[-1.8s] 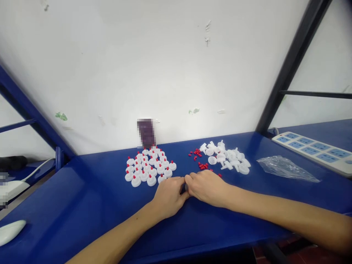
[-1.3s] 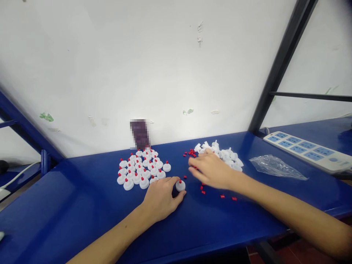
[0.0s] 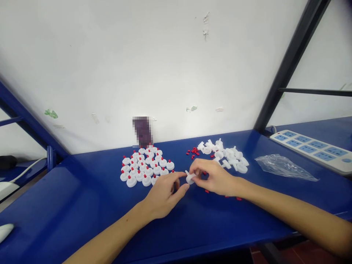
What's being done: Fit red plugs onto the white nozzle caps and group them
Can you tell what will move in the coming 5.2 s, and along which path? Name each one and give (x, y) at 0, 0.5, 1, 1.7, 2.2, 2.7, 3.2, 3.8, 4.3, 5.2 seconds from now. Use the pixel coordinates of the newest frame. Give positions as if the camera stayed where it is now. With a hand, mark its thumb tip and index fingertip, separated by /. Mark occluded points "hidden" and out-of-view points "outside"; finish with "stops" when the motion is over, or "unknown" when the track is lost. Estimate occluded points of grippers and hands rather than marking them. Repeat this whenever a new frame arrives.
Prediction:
white nozzle cap: (190, 178) (184, 189) (194, 214) (195, 211) (194, 212) (194, 211) (194, 210) (193, 209) (193, 210) (191, 204)
small red plug: hidden hidden hidden (196, 206) hidden hidden hidden (193, 205) (192, 203) (191, 199)
left hand: (187, 186)/(189, 180) (191, 193)/(186, 192) (202, 233)/(200, 211) (203, 229)/(184, 219) (203, 230)/(191, 218) (202, 227)/(189, 215) (204, 226)/(190, 216) (203, 226)/(196, 210) (202, 227)/(194, 217) (197, 216)/(195, 204)
right hand: (193, 177)/(193, 177) (196, 181)/(189, 168) (190, 178)/(188, 180) (201, 210)/(196, 213) (194, 211)/(194, 209) (189, 207)/(197, 207) (193, 209)/(199, 210) (194, 207)/(206, 212) (193, 207)/(205, 209) (187, 201)/(199, 195)

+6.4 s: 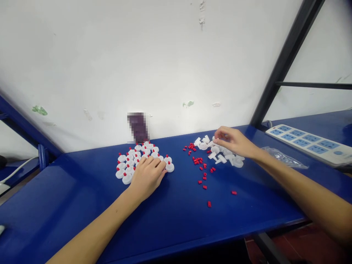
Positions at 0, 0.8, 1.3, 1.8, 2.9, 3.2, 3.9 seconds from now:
white nozzle cap with red plug: (170, 167) (165, 156) stops
white nozzle cap: hidden (209, 150) (205, 153) (192, 165) (183, 175) (179, 168) (183, 180)
left hand: (163, 167)/(161, 170) (177, 188)/(185, 180) (180, 181)/(180, 167) (179, 179)/(183, 162) (185, 178)/(187, 172) (179, 168)/(181, 170) (187, 185)/(185, 180)
right hand: (213, 140)/(216, 141) (210, 156)/(211, 158) (206, 156)/(204, 159) (195, 168)/(192, 171) (193, 165)/(194, 168) (191, 182)/(195, 180) (190, 178)/(189, 178)

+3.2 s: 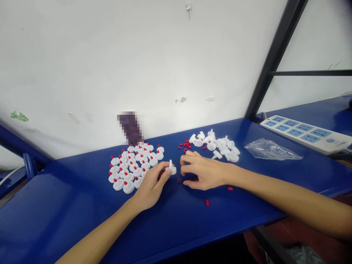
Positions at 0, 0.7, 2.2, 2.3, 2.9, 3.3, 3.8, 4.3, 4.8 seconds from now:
white nozzle cap: (172, 169) (176, 181) (183, 216) (183, 216) (183, 217) (183, 217) (181, 211) (173, 199) (170, 196)
small red plug: hidden hidden (185, 205) (184, 204) (183, 213) (184, 213) (183, 202) (182, 193) (180, 200)
left hand: (171, 169)/(174, 171) (180, 187)/(179, 181) (191, 242)/(187, 217) (192, 243)/(183, 219) (191, 243)/(181, 219) (191, 242)/(178, 219) (186, 226)/(178, 213) (181, 205)/(170, 202) (174, 197)/(173, 196)
right hand: (186, 183)/(189, 180) (183, 179)/(182, 179) (189, 204)/(184, 209) (188, 209)/(182, 210) (186, 216)/(185, 218) (184, 214)/(189, 213) (184, 212)/(189, 209) (182, 195)/(188, 196) (177, 207)/(185, 201)

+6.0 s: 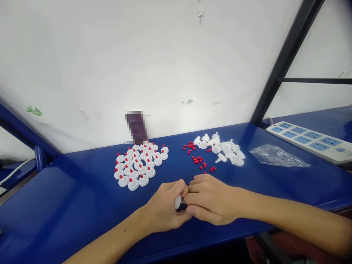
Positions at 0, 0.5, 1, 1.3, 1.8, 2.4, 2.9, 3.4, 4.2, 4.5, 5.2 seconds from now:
white nozzle cap: (178, 202) (172, 191) (171, 194) (170, 194) (173, 189) (170, 196) (175, 198) (186, 187) stops
small red plug: hidden (193, 210) (187, 193) (184, 191) (184, 193) (179, 197) (183, 212) (187, 200) stops
left hand: (192, 207)/(181, 201) (182, 192)/(175, 192) (183, 202)/(176, 195) (183, 194)/(174, 194) (181, 190)/(178, 183) (179, 193)/(173, 197) (189, 211)/(176, 195) (189, 200)/(189, 185) (194, 201)/(196, 184) (194, 203)/(195, 184) (195, 203)/(197, 186)
right hand: (187, 211)/(189, 210) (197, 216)/(198, 211) (193, 194)/(188, 196) (188, 194)/(188, 193) (187, 196)/(187, 196) (188, 185)/(184, 183) (195, 203)/(185, 190) (187, 209)/(185, 185) (187, 217)/(174, 173) (187, 218)/(174, 177) (187, 219)/(174, 180)

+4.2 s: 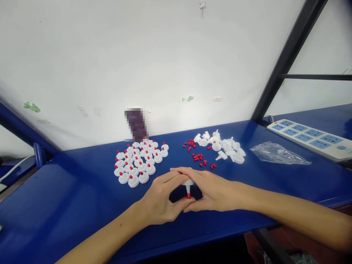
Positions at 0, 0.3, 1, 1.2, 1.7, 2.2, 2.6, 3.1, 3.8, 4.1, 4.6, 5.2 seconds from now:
white nozzle cap: (188, 183) (188, 183) (187, 185) (187, 184) (172, 176) (167, 173) (162, 171) (157, 169) stops
small red plug: (189, 196) (189, 197) (188, 197) (188, 196) (176, 179) (168, 169) (163, 167) (158, 165) stops
white nozzle cap: hidden hidden hidden hidden hidden (216, 145) (208, 148) (195, 158) (195, 160) (195, 162) (197, 160) (201, 167)
left hand: (193, 198)/(195, 181) (193, 200)/(194, 181) (194, 200)/(196, 184) (193, 201)/(194, 183) (179, 180)/(180, 173) (171, 169)/(171, 168) (177, 180)/(185, 176) (194, 202)/(205, 189) (185, 189)/(197, 187) (187, 198)/(206, 181) (188, 197)/(206, 184) (183, 190)/(175, 192)
right hand: (186, 213)/(173, 170) (186, 215)/(173, 174) (186, 215)/(173, 177) (185, 213)/(172, 175) (206, 147)/(199, 138) (214, 147)/(211, 144) (207, 147)/(203, 148) (197, 156)/(192, 158) (198, 159)/(188, 159) (199, 160)/(191, 163) (200, 159)/(194, 163) (211, 172)/(206, 171)

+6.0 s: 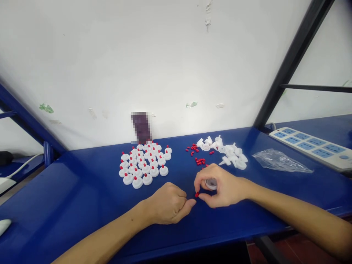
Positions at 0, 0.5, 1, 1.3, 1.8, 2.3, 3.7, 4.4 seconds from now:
white nozzle cap: (211, 183) (208, 184) (205, 180) (198, 177) (198, 180) (200, 185) (202, 189) (209, 193)
small red plug: (197, 195) (193, 190) (188, 184) (187, 181) (186, 181) (189, 182) hidden (199, 186)
left hand: (192, 200)/(179, 214) (188, 189)/(189, 189) (186, 187)/(186, 190) (186, 185)/(187, 190) (185, 183)/(186, 188) (186, 184)/(190, 185) (185, 184)/(181, 196) (190, 196)/(193, 181)
right hand: (202, 197)/(200, 196) (197, 192)/(195, 191) (199, 187)/(189, 185) (196, 183)/(184, 173) (192, 192)/(184, 173) (189, 192)/(199, 188) (196, 189)/(190, 190) (201, 193)/(206, 193)

